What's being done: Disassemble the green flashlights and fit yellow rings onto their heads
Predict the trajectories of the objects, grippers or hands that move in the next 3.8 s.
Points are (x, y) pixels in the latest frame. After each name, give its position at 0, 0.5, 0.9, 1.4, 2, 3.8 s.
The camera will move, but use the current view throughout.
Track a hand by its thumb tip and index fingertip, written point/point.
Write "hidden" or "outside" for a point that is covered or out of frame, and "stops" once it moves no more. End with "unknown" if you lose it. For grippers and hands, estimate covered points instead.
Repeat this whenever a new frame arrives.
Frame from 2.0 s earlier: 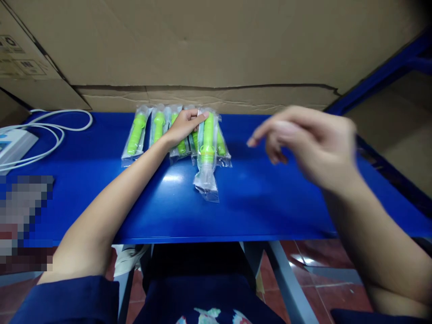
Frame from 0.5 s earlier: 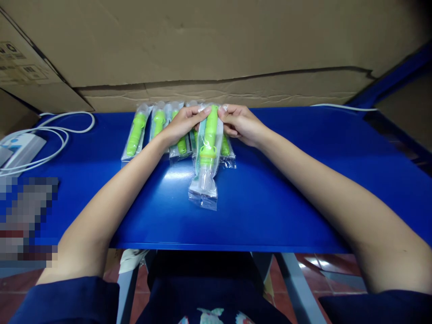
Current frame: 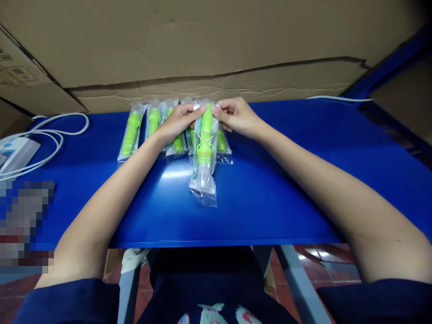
left hand: (211, 104)/(200, 123) (211, 106)/(200, 125) (213, 107)/(198, 125) (214, 105)/(199, 125) (213, 104)/(198, 126) (205, 118)/(209, 121)

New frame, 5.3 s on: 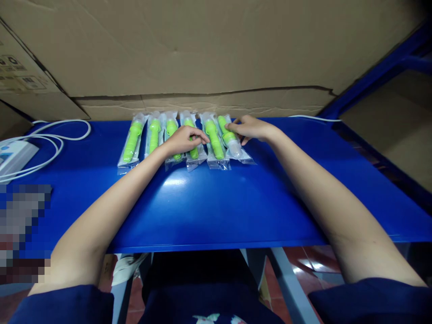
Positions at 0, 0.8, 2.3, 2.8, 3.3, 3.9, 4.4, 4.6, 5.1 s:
green flashlight: (228, 134) (229, 135) (229, 135) (229, 135) (229, 135) (229, 135) (230, 135) (252, 123) (234, 127)
clear plastic bag with label: (232, 140) (232, 140) (232, 140) (232, 140) (232, 140) (232, 140) (233, 139) (248, 126) (233, 125)
left hand: (198, 141)/(210, 144) (197, 142)/(208, 145) (196, 129)/(202, 130) (149, 139)/(155, 137) (142, 139)/(144, 135) (153, 153)/(169, 140) (167, 161)/(175, 142) (167, 160)/(174, 148) (188, 132)/(191, 121)
right hand: (225, 127)/(228, 133) (235, 129)/(236, 131) (257, 133)/(255, 120) (260, 134)/(255, 134) (258, 144)/(279, 155) (239, 157)/(239, 137) (238, 155)/(233, 148) (266, 133)/(261, 128) (279, 124)/(271, 120)

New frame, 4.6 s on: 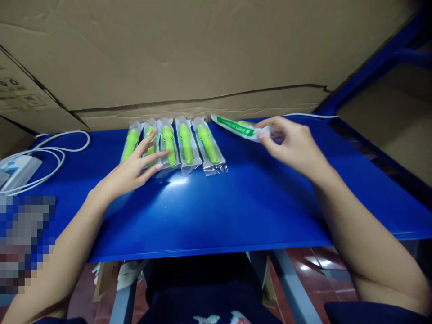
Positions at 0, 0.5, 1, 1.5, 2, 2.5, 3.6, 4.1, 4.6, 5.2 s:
green flashlight: (246, 126) (227, 132) (210, 159) (206, 165) (212, 152) (209, 157) (194, 166) (232, 174) (248, 152) (255, 165)
green flashlight: (207, 143) (207, 143) (207, 143) (207, 143) (207, 143) (207, 143) (207, 143) (207, 143) (207, 143) (213, 160)
clear plastic bag with label: (242, 130) (225, 131) (207, 161) (203, 167) (208, 153) (207, 158) (322, 102) (326, 125) (313, 141) (316, 153)
clear plastic bag with label: (209, 147) (209, 147) (209, 147) (209, 147) (209, 147) (209, 147) (209, 147) (209, 147) (209, 147) (214, 163)
left hand: (163, 167)/(170, 154) (180, 141)/(184, 128) (179, 162)/(172, 158) (177, 167)/(160, 164) (159, 132)/(165, 159) (173, 166)/(167, 152) (170, 162)/(160, 150) (213, 186)/(212, 179) (255, 177)/(240, 169) (233, 198)/(229, 177)
right hand: (259, 136)/(254, 131) (268, 129)/(262, 124) (240, 150)/(235, 145) (238, 152)/(233, 150) (247, 143)/(242, 140) (244, 145)/(238, 140) (362, 102)/(350, 94) (372, 142)/(355, 122) (302, 156)/(301, 145) (215, 129)/(211, 128)

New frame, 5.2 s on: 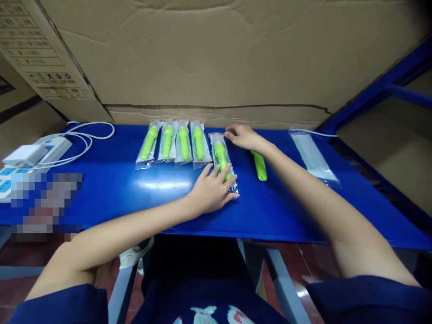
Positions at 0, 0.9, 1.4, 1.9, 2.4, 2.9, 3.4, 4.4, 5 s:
green flashlight: (222, 159) (220, 162) (220, 163) (219, 162) (214, 163) (213, 166) (210, 167) (262, 135) (234, 161)
clear plastic bag with label: (223, 162) (220, 164) (220, 165) (219, 165) (214, 164) (214, 167) (212, 167) (218, 166) (215, 155)
left hand: (237, 194)/(235, 176) (234, 200)/(233, 181) (234, 203)/(233, 182) (230, 204)/(230, 183) (211, 194)/(209, 191) (201, 197)/(205, 194) (193, 197)/(203, 188) (198, 201)/(209, 188) (205, 175)/(199, 159)

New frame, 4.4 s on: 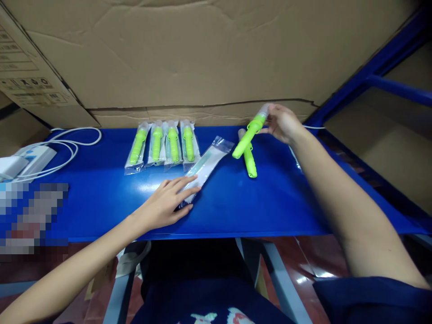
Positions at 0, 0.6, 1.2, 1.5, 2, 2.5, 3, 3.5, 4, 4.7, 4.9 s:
green flashlight: (250, 132) (225, 159) stops
green flashlight: (188, 143) (188, 143) (188, 143) (188, 143) (188, 143) (188, 144) (185, 156) (182, 158) (180, 159) (179, 163) (178, 162)
clear plastic bag with label: (206, 167) (199, 158) (247, 152) (250, 149) (261, 147) (294, 147) (297, 149) stops
clear plastic bag with label: (189, 145) (189, 145) (189, 145) (189, 145) (189, 145) (190, 146) (185, 158) (181, 161) (180, 161) (179, 165) (178, 164)
left hand: (190, 203)/(201, 189) (195, 177)/(190, 161) (208, 188)/(226, 165) (218, 180)/(241, 160) (246, 184)/(254, 162) (196, 174)/(194, 156) (187, 184)/(188, 170) (176, 187)/(180, 176) (172, 191)/(173, 181) (169, 190)/(170, 184) (166, 191)/(170, 185)
right hand: (265, 109)/(265, 109) (221, 134)/(225, 142) unknown

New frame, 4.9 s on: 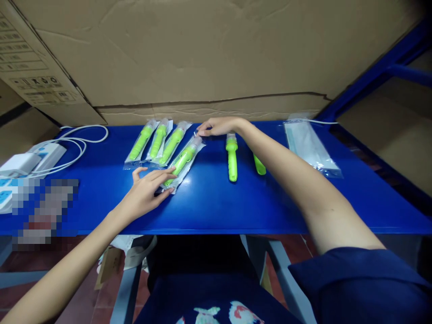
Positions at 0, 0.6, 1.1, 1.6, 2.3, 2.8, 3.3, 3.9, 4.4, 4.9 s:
green flashlight: (184, 159) (177, 163) (199, 149) (205, 149) stops
green flashlight: (172, 144) (172, 144) (172, 144) (173, 141) (175, 138) (179, 144) (180, 146) (182, 149) (182, 147) (188, 146)
clear plastic bag with label: (184, 161) (175, 165) (180, 146) (186, 118) (309, 146) (316, 138) (312, 139) stops
clear plastic bag with label: (172, 145) (172, 145) (172, 145) (173, 142) (175, 139) (179, 146) (180, 147) (182, 150) (182, 148) (186, 148)
left hand: (172, 188)/(175, 181) (160, 184)/(153, 174) unknown
right hand: (198, 137)/(197, 140) (202, 145)/(200, 147) (217, 135)/(215, 134) (188, 114)/(187, 128) (309, 135)/(319, 134) (303, 138)/(326, 124) (232, 125)/(230, 121) (203, 124)/(199, 123) unknown

